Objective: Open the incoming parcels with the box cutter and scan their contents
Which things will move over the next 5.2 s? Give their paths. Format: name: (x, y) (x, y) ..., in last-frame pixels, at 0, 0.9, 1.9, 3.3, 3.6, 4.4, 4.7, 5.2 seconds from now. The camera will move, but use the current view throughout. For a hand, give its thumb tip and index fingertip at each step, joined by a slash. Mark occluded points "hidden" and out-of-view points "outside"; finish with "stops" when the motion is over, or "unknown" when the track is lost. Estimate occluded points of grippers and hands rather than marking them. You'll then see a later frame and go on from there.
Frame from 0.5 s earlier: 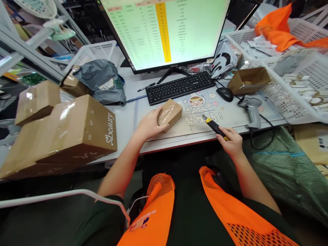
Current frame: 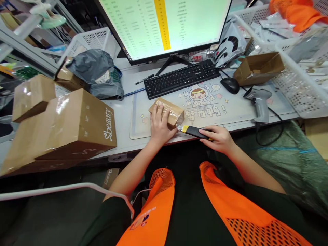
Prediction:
small taped cardboard box: (168, 113) (169, 112) (168, 111) (184, 116) (183, 116) (182, 117) (185, 117) (182, 115)
black and yellow box cutter: (196, 133) (194, 127) (192, 125) (192, 126) (192, 126) (224, 102) (218, 106) (218, 106)
left hand: (176, 127)/(170, 110) (176, 126)/(170, 111) (176, 126)/(169, 111) (182, 131)/(165, 111) (182, 131)/(166, 111) (176, 127)/(166, 109) (181, 113)/(184, 96) (182, 105)/(187, 97)
right hand: (201, 139)/(198, 132) (201, 133)/(197, 128) (199, 132)/(196, 126) (201, 132)/(197, 124) (199, 130)/(196, 122) (227, 104)/(228, 99) (197, 107)/(197, 101) (193, 111)/(193, 102)

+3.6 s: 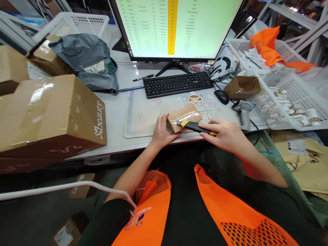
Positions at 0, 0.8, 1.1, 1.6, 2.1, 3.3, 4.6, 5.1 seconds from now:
black and yellow box cutter: (196, 127) (218, 110) (213, 113) stops
bubble wrap pouch: hidden hidden hidden hidden (184, 115) (184, 126) hidden hidden
left hand: (181, 133)/(168, 112) (177, 128)/(168, 110) (183, 115)/(186, 100) (184, 108)/(189, 101) (188, 103)/(180, 110) (167, 130)/(165, 130) unknown
right hand: (202, 132)/(198, 125) (220, 112)/(221, 108) (199, 111)/(197, 106) (195, 115)/(193, 107) (195, 119)/(201, 115) (209, 132)/(197, 117) unknown

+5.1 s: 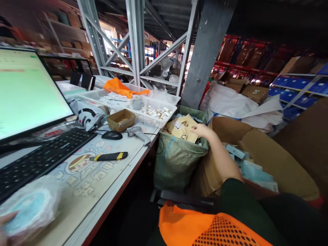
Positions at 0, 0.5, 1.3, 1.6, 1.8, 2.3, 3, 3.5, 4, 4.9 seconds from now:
gray barcode scanner: (139, 134) (139, 134) (139, 134) (139, 134) (139, 134) (139, 134) (139, 134) (139, 134) (140, 134) (134, 139)
round white jar with blue label: hidden hidden (8, 218) (36, 190) (60, 185) (22, 213) (50, 201) (26, 199) outside outside
bubble wrap pouch: hidden hidden outside outside outside outside (144, 133) (170, 132) (167, 136) (167, 136)
right hand: (191, 130)/(191, 129) (97, 187)/(93, 186) (9, 194)/(22, 190) (12, 183)/(33, 183) (8, 173)/(34, 172) (7, 173)/(23, 176) (157, 130)/(157, 132) (168, 125)/(172, 119) (137, 139)/(140, 134) (132, 139)/(136, 138)

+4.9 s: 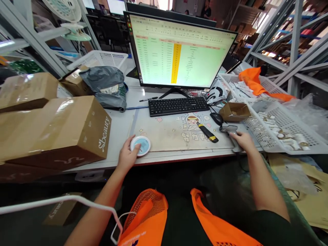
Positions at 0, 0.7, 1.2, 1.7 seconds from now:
left hand: (140, 144)/(135, 136) (133, 147)/(128, 141) unknown
right hand: (230, 133)/(233, 134) (189, 112)/(193, 110) (186, 114)/(189, 109) unknown

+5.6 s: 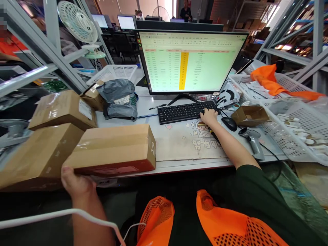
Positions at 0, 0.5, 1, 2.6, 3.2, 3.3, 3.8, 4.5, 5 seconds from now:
black and yellow box cutter: (216, 137) (218, 136) (193, 171) (190, 162) (168, 134) (167, 138) (182, 161) (207, 142) (199, 156)
large sbeauty cardboard box: (114, 149) (139, 142) (149, 144) hidden (138, 125) (142, 125) (153, 139) (152, 139) (175, 147)
left hand: (70, 164)/(73, 153) (97, 160)/(100, 146) (154, 174)/(146, 150) unknown
right hand: (201, 113)/(205, 111) (216, 139)/(221, 134) (198, 176)/(193, 164) (194, 166)/(189, 156) (172, 139)/(169, 130) (173, 144)/(169, 134) (187, 166)/(183, 155) (210, 148)/(208, 138) (203, 164)/(198, 150)

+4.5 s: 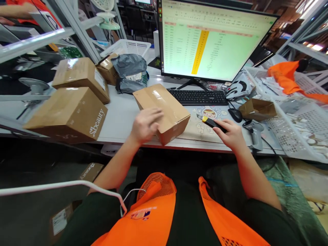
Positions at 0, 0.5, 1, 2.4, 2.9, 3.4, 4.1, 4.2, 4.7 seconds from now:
black and yellow box cutter: (212, 123) (204, 129) (188, 128) (228, 122) (228, 122) (228, 122) hidden hidden hidden
large sbeauty cardboard box: (162, 112) (181, 123) (181, 123) (185, 128) (183, 122) (182, 128) (171, 121) stops
flat white sachet packet: hidden hidden hidden hidden (186, 124) (186, 124) (168, 119) (168, 117) (170, 105)
left hand: (159, 120)/(161, 111) (161, 134)/(154, 119) (178, 140)/(173, 137) (190, 119)/(197, 108) (185, 97)/(176, 102) (182, 135)/(179, 132) (135, 130)/(127, 126) (134, 131)/(126, 126) (133, 127)/(124, 121)
right hand: (214, 128)/(213, 120) (207, 135)/(204, 125) (191, 132)/(190, 124) (213, 122)/(211, 113) (217, 134)/(212, 132) (210, 148)/(209, 149) (179, 131)/(172, 111) (180, 128)/(172, 112) (182, 110)/(179, 112)

